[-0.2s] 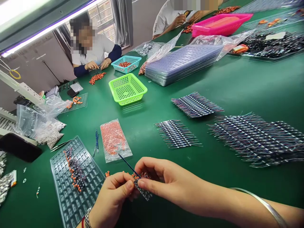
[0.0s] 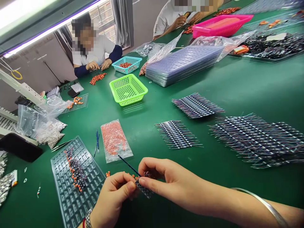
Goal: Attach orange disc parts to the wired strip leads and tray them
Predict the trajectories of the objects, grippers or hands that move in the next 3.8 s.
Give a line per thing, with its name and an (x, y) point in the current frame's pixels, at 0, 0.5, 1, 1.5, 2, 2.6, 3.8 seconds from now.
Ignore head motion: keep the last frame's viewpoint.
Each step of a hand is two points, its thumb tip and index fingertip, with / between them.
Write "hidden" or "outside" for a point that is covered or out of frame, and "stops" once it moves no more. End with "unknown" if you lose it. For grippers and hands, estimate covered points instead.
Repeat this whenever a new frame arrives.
wired circuit strip with blue edge rail: (143, 186) (145, 198) (144, 200) (141, 189) (143, 190) (145, 180) (147, 181)
left hand: (137, 182)/(136, 190) (136, 192)/(138, 199) (136, 194)/(136, 203) (134, 186)/(136, 194) (134, 186)/(136, 194) (124, 173)/(128, 182) (129, 177)/(130, 188)
right hand: (136, 182)/(145, 185) (134, 189)/(147, 195) (135, 189)/(145, 196) (133, 182)/(139, 183) (134, 180)/(143, 184) (138, 166)/(142, 171) (141, 164)/(147, 171)

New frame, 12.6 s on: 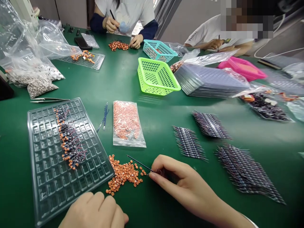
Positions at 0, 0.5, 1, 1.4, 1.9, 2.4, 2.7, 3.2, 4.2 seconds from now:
wired circuit strip with blue edge rail: (156, 172) (155, 171) (156, 172) (154, 171) (154, 171) (149, 175) (147, 176) (147, 176) (146, 210)
right hand: (150, 168)/(158, 181) (149, 168)/(157, 180) (150, 168)/(157, 179) (151, 170)/(156, 180) (150, 169)/(155, 180) (154, 173)/(151, 182) (154, 173)/(148, 182) (153, 172)/(148, 181) (149, 212)/(147, 206)

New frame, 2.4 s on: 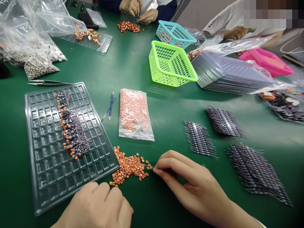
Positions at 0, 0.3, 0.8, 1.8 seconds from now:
wired circuit strip with blue edge rail: (155, 168) (153, 170) (153, 169) (153, 205)
left hand: (123, 196)/(115, 221) (116, 196)/(115, 219) (126, 197)/(118, 221) (140, 208)/(146, 217)
right hand: (161, 166)/(157, 175) (161, 167)/(155, 176) (159, 166)/(153, 174) (162, 211)/(153, 201)

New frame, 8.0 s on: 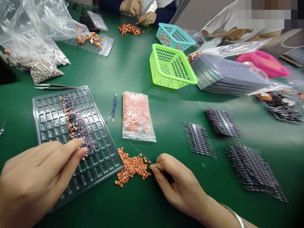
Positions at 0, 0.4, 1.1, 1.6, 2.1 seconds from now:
wired circuit strip with blue edge rail: (154, 165) (167, 182) (174, 206) (158, 152) (158, 150)
small wired circuit piece: hidden hidden (149, 201) (80, 150) (86, 150)
right hand: (155, 166)/(163, 180) (169, 189)/(170, 189) (183, 218)/(168, 207) (167, 156)/(161, 156) (165, 155)/(164, 159)

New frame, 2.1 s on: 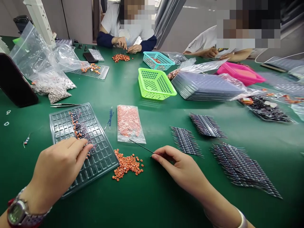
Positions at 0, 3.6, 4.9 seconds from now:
left hand: (89, 148)/(86, 147) (112, 173)/(117, 167) (81, 147)/(79, 146)
right hand: (153, 153)/(155, 158) (146, 155)/(151, 165) (149, 151)/(150, 154)

